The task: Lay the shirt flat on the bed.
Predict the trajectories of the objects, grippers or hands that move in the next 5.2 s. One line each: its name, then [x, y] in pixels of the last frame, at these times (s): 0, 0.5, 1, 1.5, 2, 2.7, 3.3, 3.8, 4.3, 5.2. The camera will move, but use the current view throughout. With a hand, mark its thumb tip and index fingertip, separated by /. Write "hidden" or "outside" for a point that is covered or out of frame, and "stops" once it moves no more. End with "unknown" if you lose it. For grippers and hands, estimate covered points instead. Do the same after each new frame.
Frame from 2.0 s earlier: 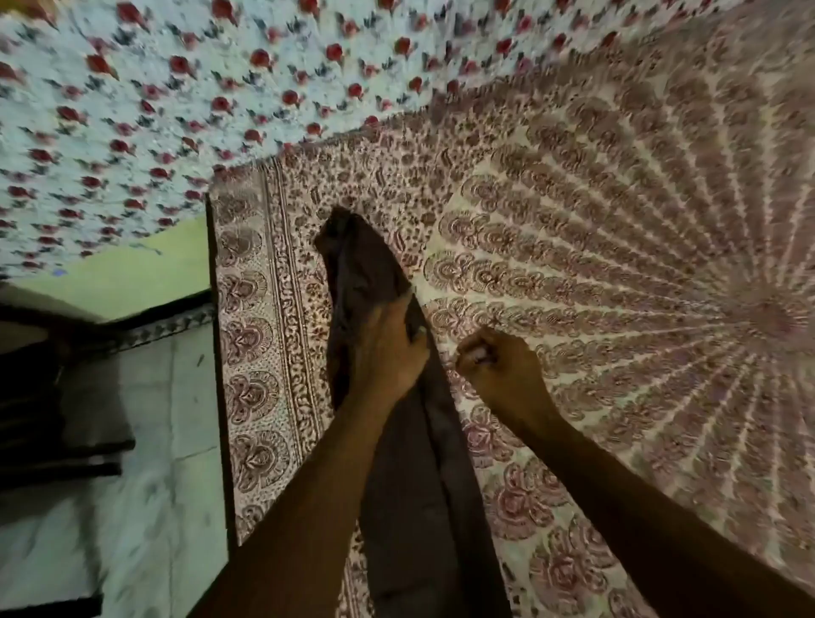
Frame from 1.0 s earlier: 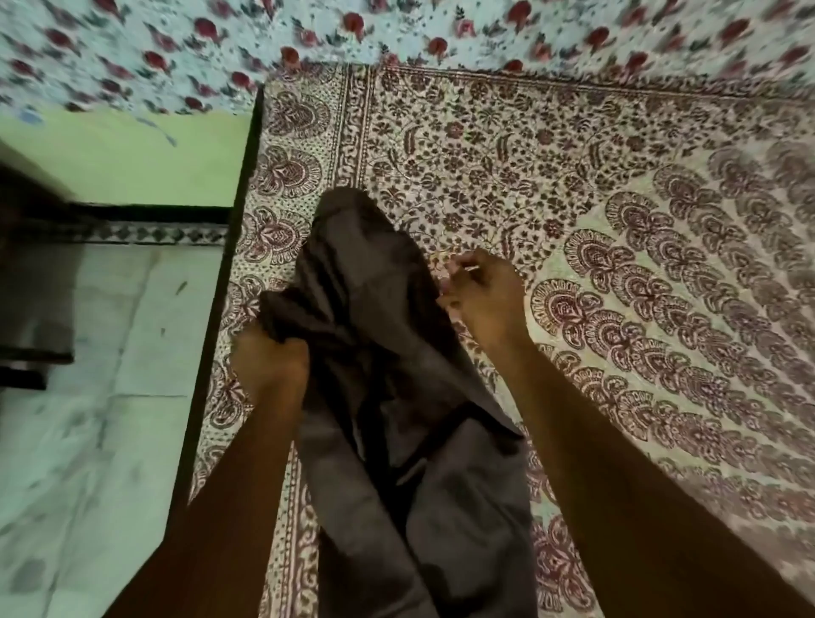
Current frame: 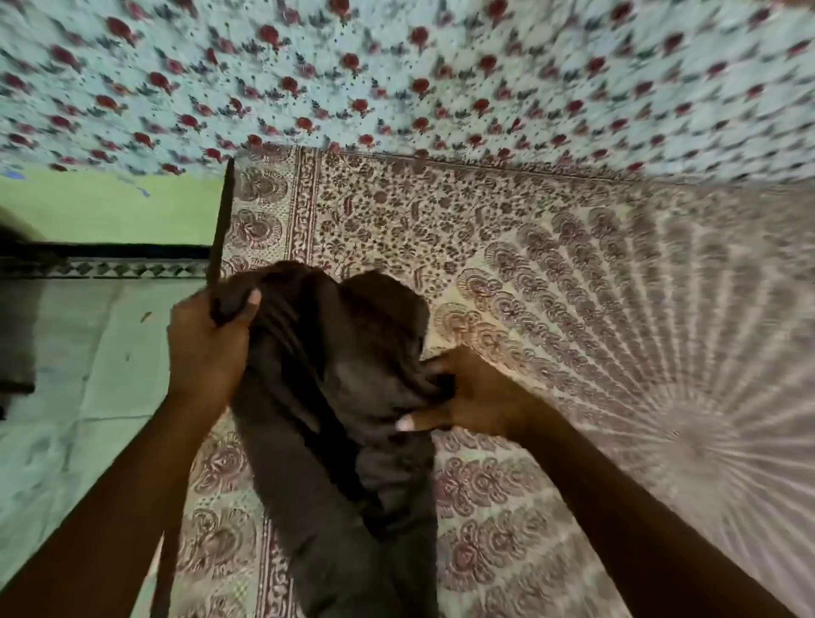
dark brown long-sleeved shirt: [346, 427] outside hidden hidden hidden hidden outside [717, 535] [607, 470] [545, 386]
left hand: [255, 290]/[249, 287] [270, 349]/[248, 391] unknown
right hand: [405, 423]/[419, 412] outside unknown

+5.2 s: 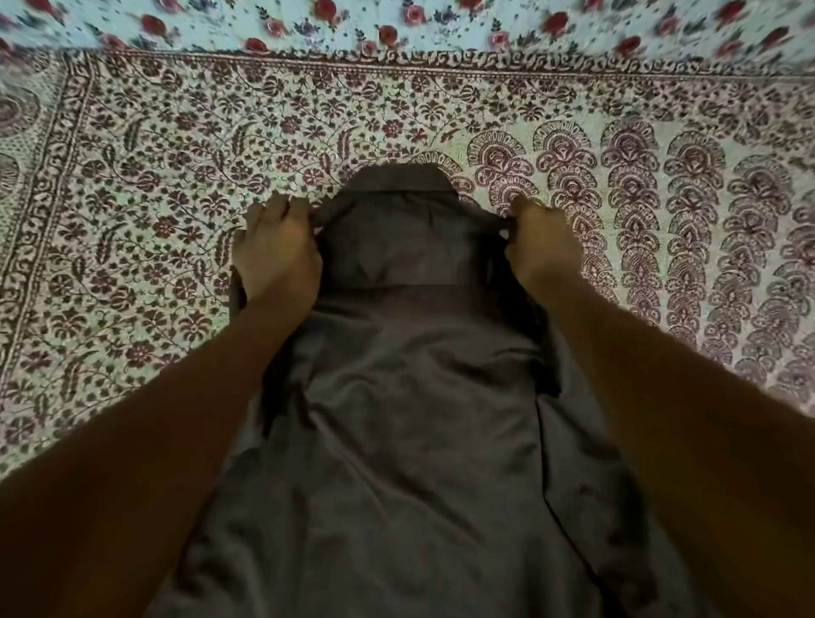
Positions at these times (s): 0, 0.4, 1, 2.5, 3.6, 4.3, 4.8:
dark brown long-sleeved shirt: [407, 427] [396, 424] [412, 416] [406, 495] [395, 576] stops
left hand: [304, 229]/[297, 214] [277, 249]/[278, 217] [467, 343]/[458, 260] [216, 479]/[208, 436] outside outside outside
right hand: [518, 236]/[520, 218] [522, 282]/[537, 237] [575, 257]/[596, 208] [555, 460]/[579, 441] outside outside outside

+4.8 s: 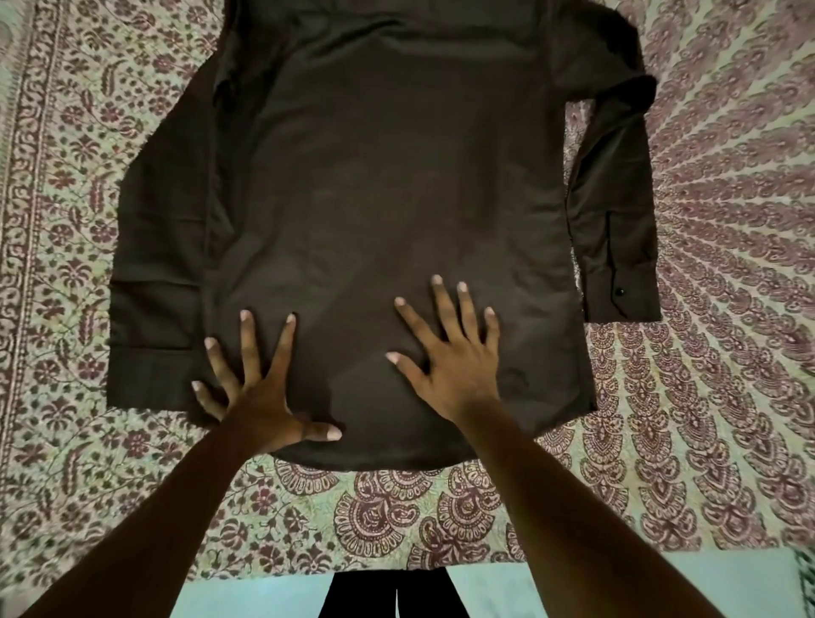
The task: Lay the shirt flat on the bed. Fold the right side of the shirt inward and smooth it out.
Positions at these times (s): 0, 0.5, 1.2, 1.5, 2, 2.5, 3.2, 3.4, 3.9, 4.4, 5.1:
dark brown long-sleeved shirt: [388, 223] [388, 223] [388, 223] [388, 215] [515, 135] [611, 83] [459, 98] stops
left hand: [350, 433]/[289, 316] [414, 423]/[374, 319] [489, 395]/[473, 311] [576, 278]/[565, 232] [719, 144]/[697, 100] [721, 111]/[703, 65] [670, 89]/[668, 62] [581, 62]/[563, 22] [590, 82]/[539, 29] [680, 112]/[677, 71] [725, 130]/[720, 74]
right hand: [396, 352]/[411, 299] [416, 388]/[428, 329] [560, 328]/[572, 297] [605, 262]/[632, 269] outside outside [780, 103]/[806, 98] [660, 83]/[681, 28] [681, 90]/[710, 57] [719, 107]/[745, 74] outside

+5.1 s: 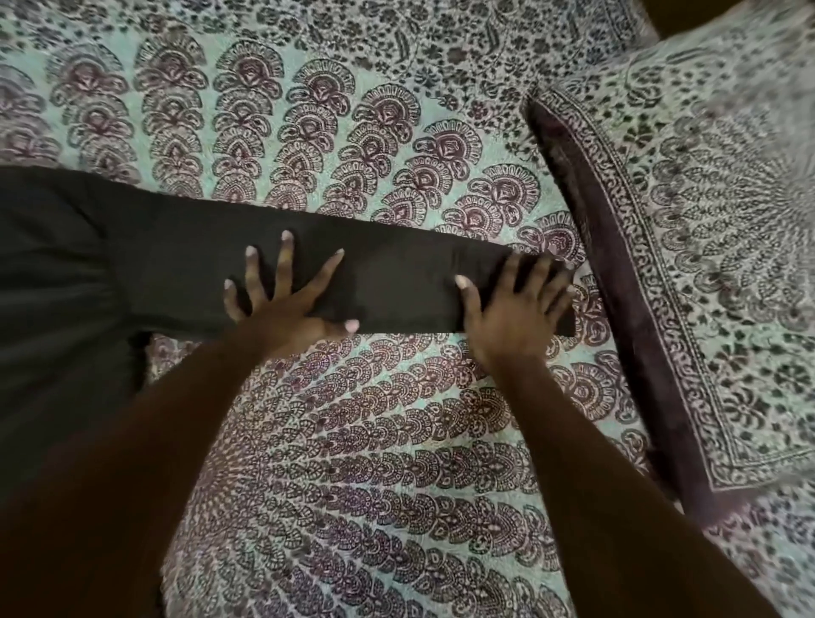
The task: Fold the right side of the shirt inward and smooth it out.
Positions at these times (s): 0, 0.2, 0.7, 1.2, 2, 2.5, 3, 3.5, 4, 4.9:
dark brown long-sleeved shirt: [76, 331] [76, 331] [76, 331] [76, 331] [76, 331] outside outside outside stops
left hand: [362, 323]/[343, 254] [297, 285]/[299, 259] [209, 565]/[190, 495] outside/[87, 570] outside outside outside outside outside outside
right hand: [467, 275]/[520, 249] [364, 292]/[376, 244] [72, 331]/[71, 268] [92, 549]/[76, 458] outside outside outside outside outside outside

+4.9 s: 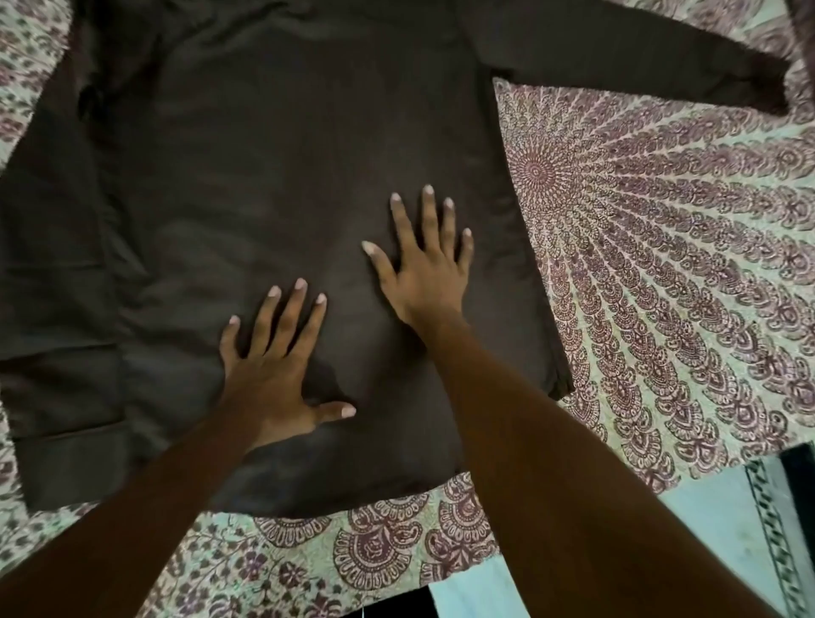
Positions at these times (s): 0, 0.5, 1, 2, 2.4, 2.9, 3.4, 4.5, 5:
left hand: [359, 408]/[319, 299] [329, 440]/[292, 344] [202, 473]/[154, 413] [122, 286]/[115, 256] [191, 192]/[175, 110] [248, 233]/[183, 97] [247, 226]/[186, 93] [246, 239]/[195, 98] [302, 334]/[302, 247]
right hand: [375, 248]/[404, 204] [419, 332]/[474, 289] [288, 406]/[297, 330] [188, 325]/[149, 275] [231, 184]/[222, 146] [319, 70]/[336, 21] [394, 35]/[457, 41] [431, 187]/[498, 178] [465, 291]/[530, 294]

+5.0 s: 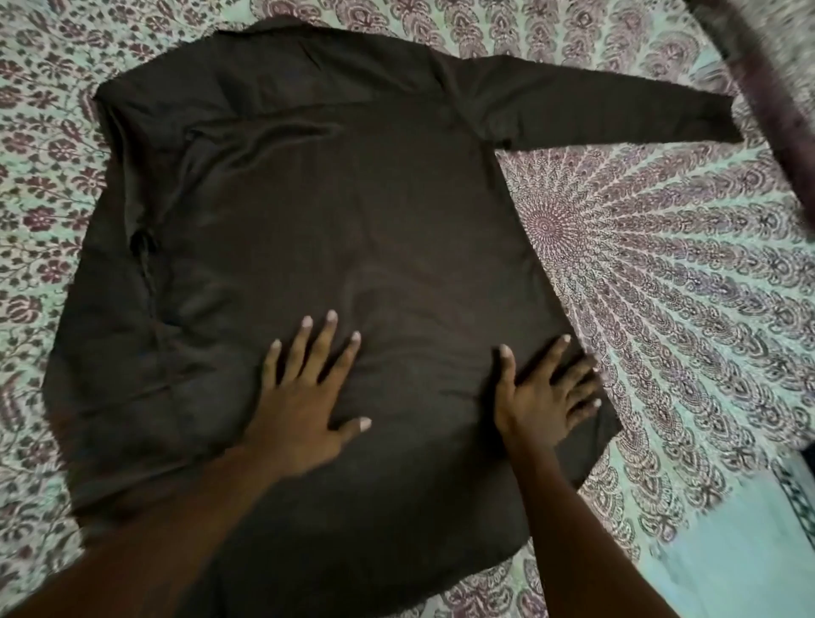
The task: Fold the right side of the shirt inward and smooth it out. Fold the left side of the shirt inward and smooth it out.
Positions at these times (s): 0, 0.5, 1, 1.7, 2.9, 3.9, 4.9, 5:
dark brown long-sleeved shirt: [337, 299] [337, 299] [337, 299] [337, 299] [335, 268] [247, 251] [197, 261] [203, 259]
left hand: [370, 421]/[353, 336] [398, 564]/[404, 472] [456, 606]/[472, 525] [410, 490]/[413, 426] outside outside outside outside
right hand: [509, 351]/[566, 342] [552, 418]/[596, 393] [530, 448]/[557, 401] [507, 414]/[541, 371] outside/[19, 298] outside/[12, 281] outside outside

